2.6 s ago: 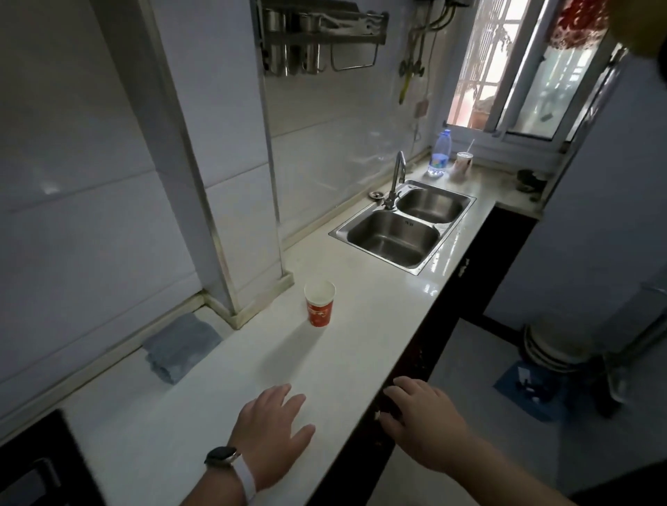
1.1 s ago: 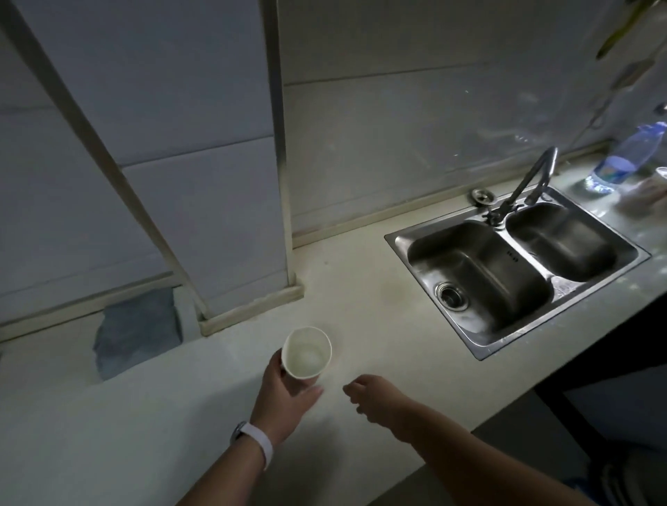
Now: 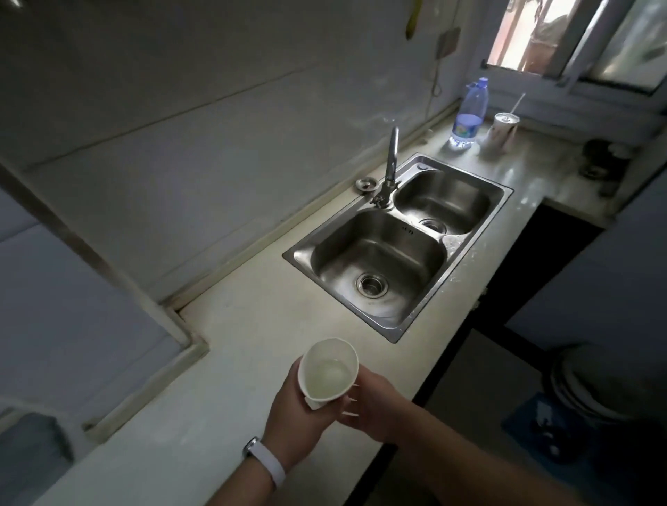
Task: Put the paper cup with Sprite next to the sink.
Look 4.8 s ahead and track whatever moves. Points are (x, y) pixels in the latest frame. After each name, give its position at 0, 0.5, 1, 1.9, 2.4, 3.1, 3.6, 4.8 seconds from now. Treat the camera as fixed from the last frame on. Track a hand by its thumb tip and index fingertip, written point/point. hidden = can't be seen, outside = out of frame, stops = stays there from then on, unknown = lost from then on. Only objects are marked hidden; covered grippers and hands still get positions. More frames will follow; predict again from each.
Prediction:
red paper cup: (328, 373) (439, 340) (585, 302) (579, 198) (556, 142) (518, 117) (502, 131) (496, 140)
left hand: (349, 404)/(323, 361) (475, 372)/(454, 326) (643, 331)/(622, 286) (606, 205)/(583, 187) (571, 149)/(551, 142) (537, 118)/(520, 111) (517, 132)/(501, 124) (477, 152)/(460, 149)
right hand: (340, 369)/(334, 381) (446, 338)/(435, 349) (585, 305)/(559, 309) (589, 204)/(568, 212) (569, 149)/(553, 157) (523, 125)/(518, 129) (509, 135)/(502, 136) (500, 140)/(498, 146)

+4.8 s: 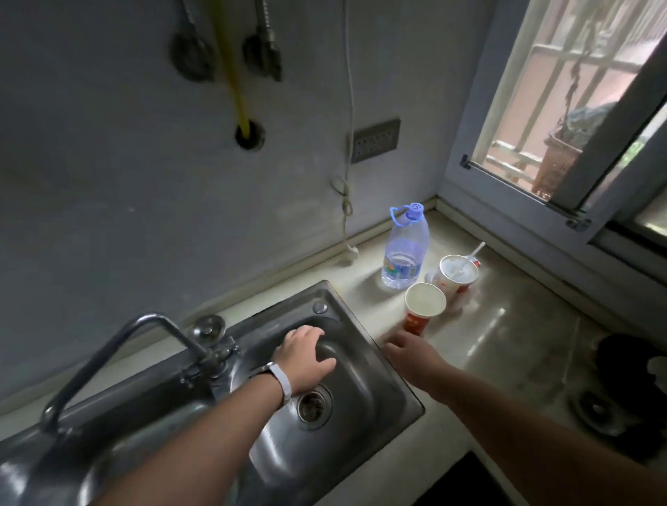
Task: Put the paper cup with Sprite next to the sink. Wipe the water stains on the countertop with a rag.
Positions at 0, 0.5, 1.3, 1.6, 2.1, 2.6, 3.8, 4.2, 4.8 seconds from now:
left hand: (334, 358)/(322, 333) outside outside outside unknown
right hand: (380, 347)/(379, 353) (218, 476)/(221, 443) outside outside unknown

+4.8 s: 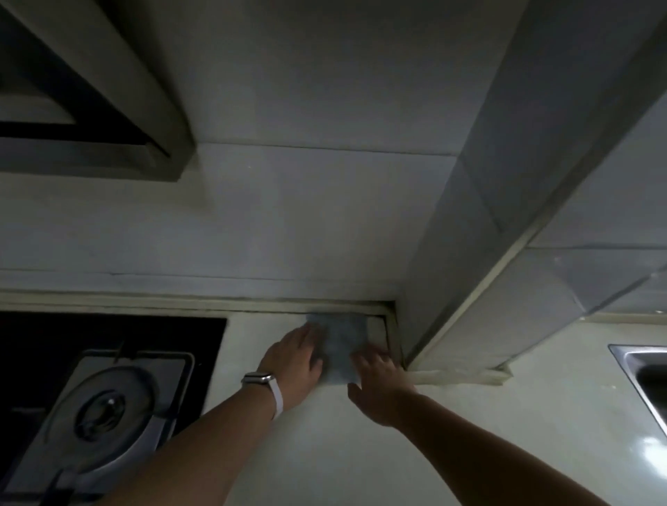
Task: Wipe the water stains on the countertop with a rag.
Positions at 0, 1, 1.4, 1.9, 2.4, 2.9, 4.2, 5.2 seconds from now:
gray-blue rag: (338, 345) (339, 384) (349, 475) outside outside outside (574, 448) (454, 429)
left hand: (320, 358)/(317, 324) (336, 396)/(329, 377) outside/(340, 483) outside outside outside/(441, 485) (604, 461)/(573, 421) (464, 441)/(446, 405)
right hand: (346, 383)/(351, 350) (334, 387)/(341, 358) (346, 500)/(353, 450) outside outside/(352, 500) outside/(462, 480) (609, 461)/(591, 423) (469, 439)/(463, 402)

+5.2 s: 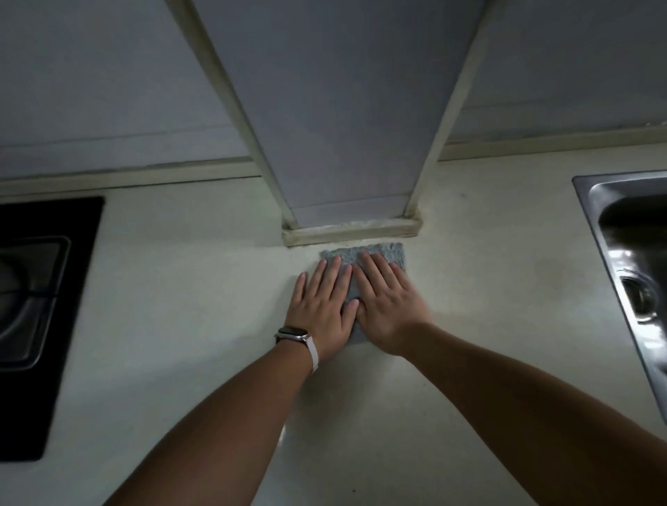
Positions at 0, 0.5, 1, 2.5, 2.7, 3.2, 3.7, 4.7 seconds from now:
gray-blue rag: (361, 289) (276, 295) (218, 315) (478, 335) (506, 337) (510, 341) (519, 343) (213, 302)
left hand: (352, 298)/(344, 265) (266, 302)/(265, 270) (204, 324)/(203, 291) (478, 345)/(453, 308) (509, 347)/(484, 305) (496, 348)/(463, 315) (491, 344)/(490, 345) (179, 304)/(183, 312)
right hand: (353, 295)/(358, 260) (263, 302)/(272, 264) (202, 323)/(212, 284) (480, 343)/(474, 303) (511, 345)/(505, 305) (551, 354)/(552, 315) (549, 354)/(543, 342) (242, 296)/(232, 285)

